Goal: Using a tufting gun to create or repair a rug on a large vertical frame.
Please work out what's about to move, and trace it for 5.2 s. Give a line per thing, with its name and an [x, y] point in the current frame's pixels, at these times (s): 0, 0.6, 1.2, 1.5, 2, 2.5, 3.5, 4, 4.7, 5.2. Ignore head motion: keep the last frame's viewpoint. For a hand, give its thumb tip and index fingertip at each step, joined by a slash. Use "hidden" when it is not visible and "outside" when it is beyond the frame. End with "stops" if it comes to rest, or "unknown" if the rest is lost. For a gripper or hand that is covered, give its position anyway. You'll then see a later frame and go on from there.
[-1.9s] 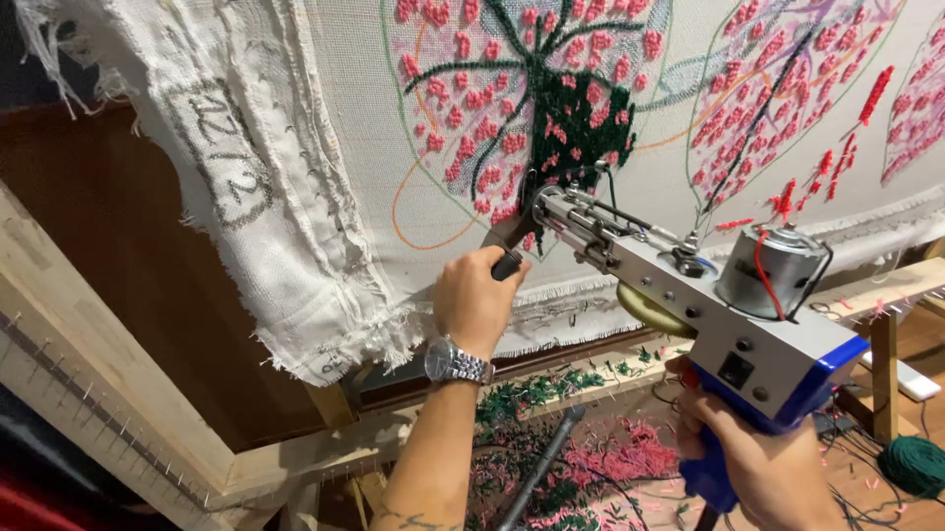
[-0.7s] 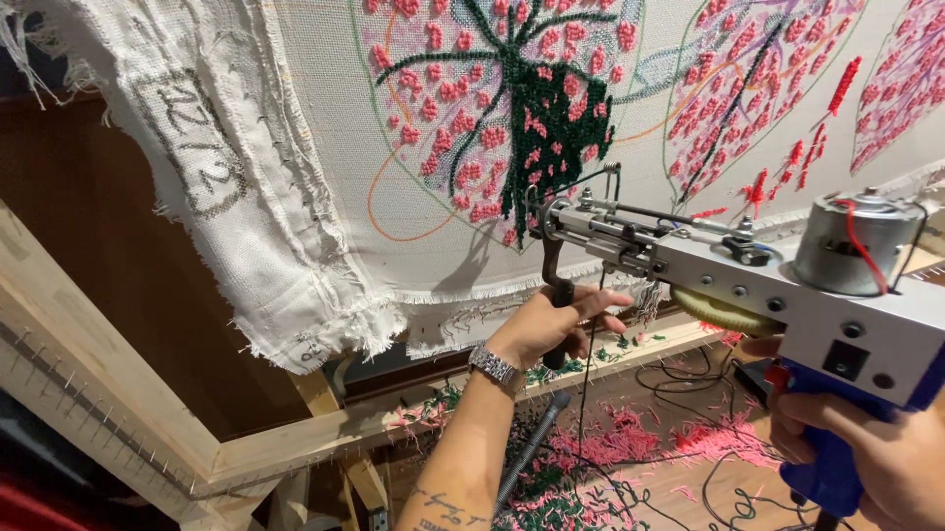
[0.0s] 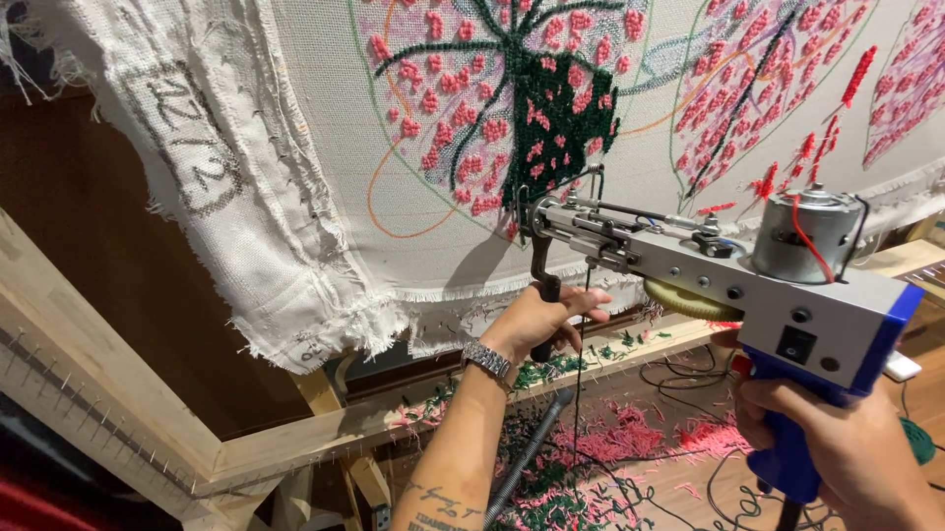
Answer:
silver and blue tufting gun: [731, 289] [655, 308] [653, 301] [656, 299] [672, 294] [774, 297] [716, 293] [666, 301] [631, 308] [644, 312]
left hand: [598, 294]/[603, 302] [532, 268]/[510, 290] [525, 258]/[504, 283] [528, 253]/[505, 276] [534, 247]/[508, 271] [617, 281]/[632, 287] [610, 304]/[595, 317] [569, 278]/[562, 276] [551, 273]/[531, 292] [517, 264]/[486, 280]
right hand: [753, 387]/[751, 364] [649, 388]/[639, 376] [645, 381]/[637, 370] [644, 385]/[635, 372] [666, 386]/[657, 361] [794, 417]/[782, 368] [741, 388]/[734, 357] [672, 389]/[661, 371] [664, 403]/[675, 364] [642, 397]/[630, 381]

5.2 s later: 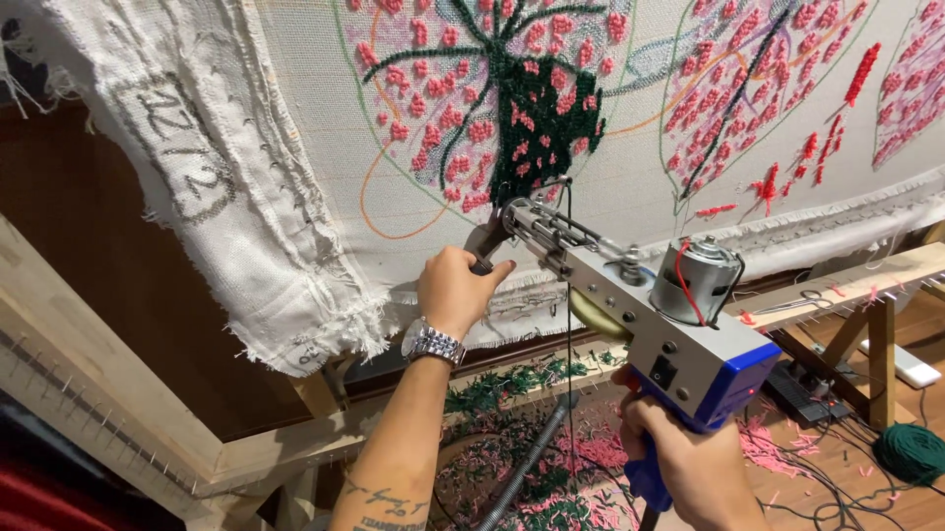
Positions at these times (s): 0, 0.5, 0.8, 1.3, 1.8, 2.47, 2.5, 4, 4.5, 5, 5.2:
silver and blue tufting gun: [639, 317] [642, 314] [642, 314] [651, 310] [746, 308] [736, 315] [733, 315] [639, 319] [641, 313] [666, 305] [722, 297]
left hand: [512, 268]/[482, 283] [514, 260]/[481, 277] [513, 257]/[477, 275] [514, 251]/[482, 284] [611, 280]/[625, 281] [604, 323]/[607, 329] [604, 323]/[606, 329] [553, 277]/[547, 283] [542, 266]/[536, 284] [550, 262]/[536, 272] [575, 285]/[577, 264]
right hand: [636, 404]/[625, 387] [638, 403]/[629, 380] [636, 407]/[629, 382] [646, 404]/[635, 374] [765, 423]/[760, 375] [768, 425]/[754, 382] [764, 424]/[753, 384] [650, 412]/[641, 383] [643, 405]/[644, 387] [663, 402]/[665, 376] [751, 401]/[734, 371]

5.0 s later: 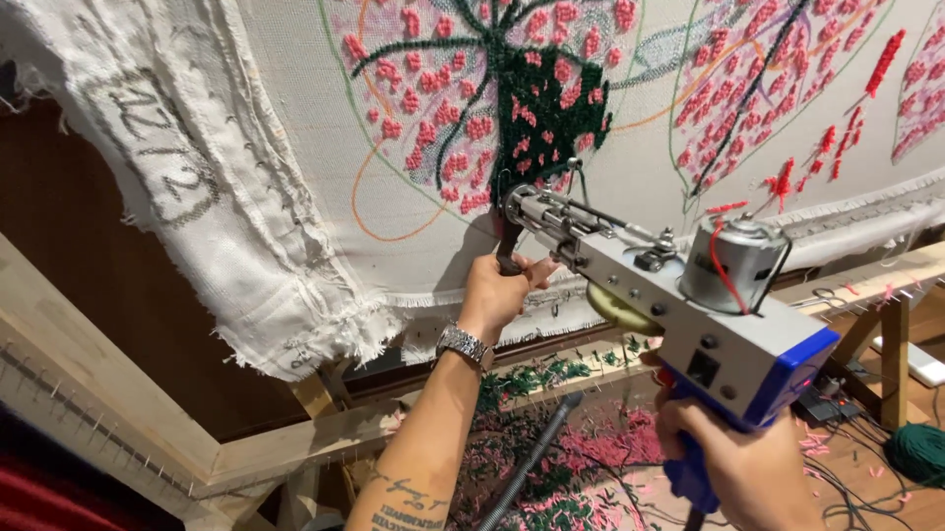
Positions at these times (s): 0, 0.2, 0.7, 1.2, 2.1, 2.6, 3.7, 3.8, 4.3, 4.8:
silver and blue tufting gun: [672, 308] [730, 300] [850, 281] [867, 264] [907, 227] [908, 217] outside outside [941, 223] [936, 218]
left hand: [552, 264]/[538, 274] [577, 287]/[580, 266] [657, 280]/[669, 287] [590, 247]/[564, 233] [517, 224]/[507, 223] [526, 223]/[517, 208] [556, 238]/[526, 137] [561, 243]/[528, 140] [549, 207]/[540, 202] [541, 206]/[530, 204]
right hand: [668, 410]/[670, 382] [760, 409]/[743, 378] [871, 409]/[820, 360] [896, 398]/[835, 340] outside/[883, 315] [937, 386]/[890, 332] outside/[928, 321] outside/[929, 325] outside/[918, 343] outside/[913, 340]

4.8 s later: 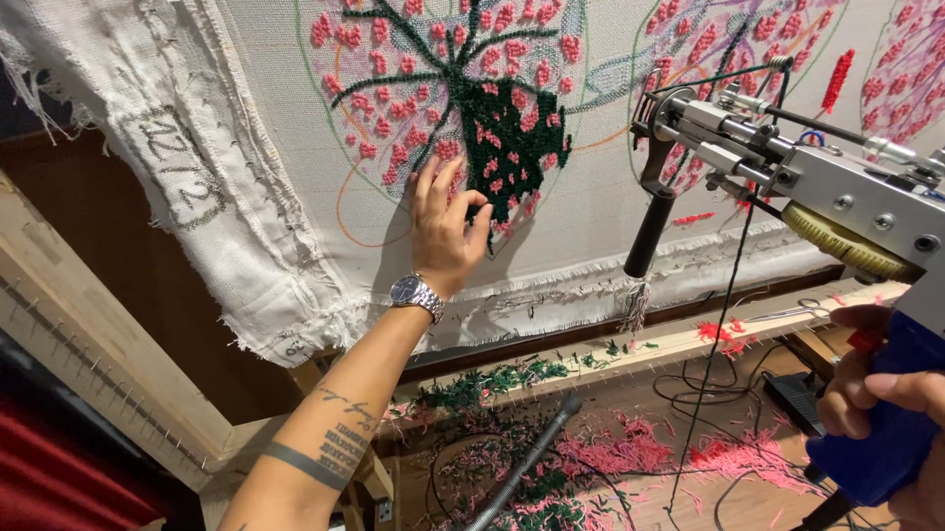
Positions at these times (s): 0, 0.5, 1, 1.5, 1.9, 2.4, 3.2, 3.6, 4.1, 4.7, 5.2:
silver and blue tufting gun: [865, 217] [853, 223] [837, 225] [827, 231] [834, 229] [831, 231] [839, 234] [836, 234] [834, 236] stops
left hand: [488, 207]/[480, 206] [494, 201]/[487, 199] [501, 217]/[489, 214] [482, 210]/[475, 213] [463, 230]/[464, 220] [489, 245]/[478, 228] [488, 203]/[478, 203] [495, 195]/[485, 194] [499, 198]/[489, 193] [512, 186]/[502, 184] [504, 177]/[497, 179]
right hand: [884, 384]/[849, 335] [876, 389]/[836, 345] [860, 385]/[825, 337] [853, 388]/[812, 337] [858, 392]/[818, 341] [857, 394]/[816, 348] [869, 398]/[824, 346] [866, 399]/[822, 347] [863, 399]/[820, 352] [863, 401]/[818, 352] [859, 405]/[820, 361]

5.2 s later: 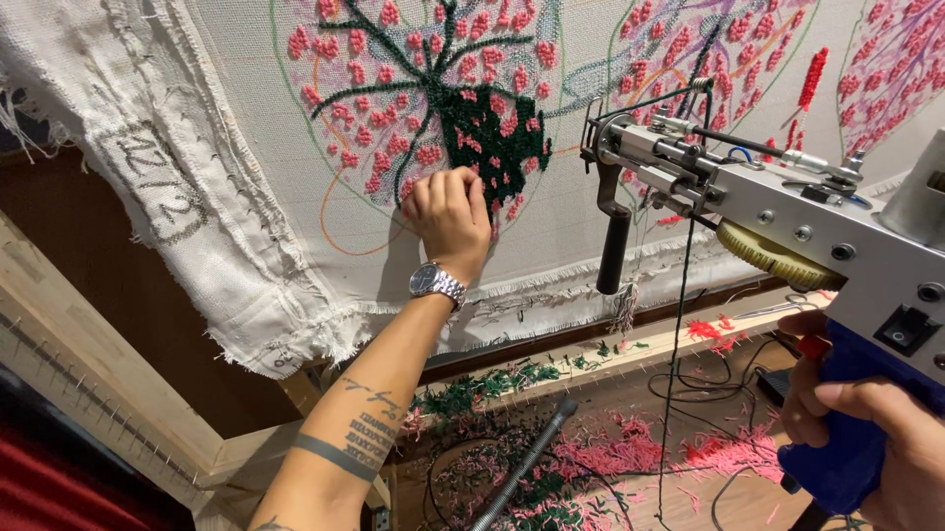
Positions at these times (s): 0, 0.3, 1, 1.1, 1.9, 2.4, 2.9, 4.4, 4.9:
left hand: [478, 180]/[472, 182] [462, 188]/[461, 181] [502, 206]/[479, 152] [508, 205]/[490, 150] [521, 145]/[513, 139] [534, 151]/[517, 145] [507, 146]/[502, 142] [519, 141]/[511, 143] [515, 198]/[517, 189]
right hand: [830, 394]/[793, 351] [825, 390]/[785, 342] [820, 404]/[785, 351] [824, 403]/[787, 350] [823, 401]/[793, 357] [839, 396]/[838, 324] [839, 398]/[832, 324] [821, 398]/[801, 334] [815, 394]/[794, 351]

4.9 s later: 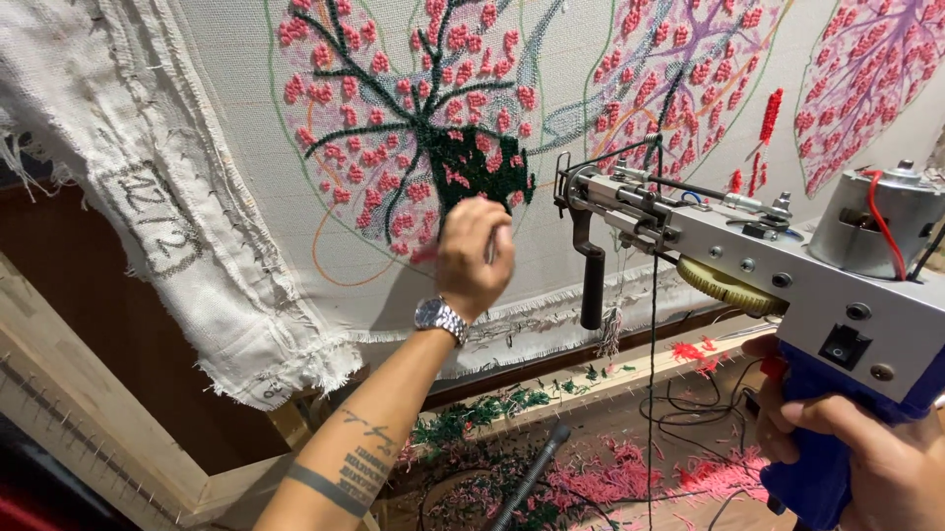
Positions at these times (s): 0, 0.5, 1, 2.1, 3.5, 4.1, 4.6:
silver and blue tufting gun: [754, 267] [729, 273] [716, 319] [706, 326] [695, 316] [683, 322] [641, 354]
left hand: [500, 228]/[502, 219] [563, 285]/[568, 275] [555, 323]/[572, 324] [564, 338]/[576, 338] [563, 325]/[578, 330] [546, 310]/[560, 350] [507, 324]/[540, 340]
right hand: [793, 411]/[771, 370] [784, 405]/[747, 362] [776, 422]/[729, 370] [769, 424]/[714, 385] unknown

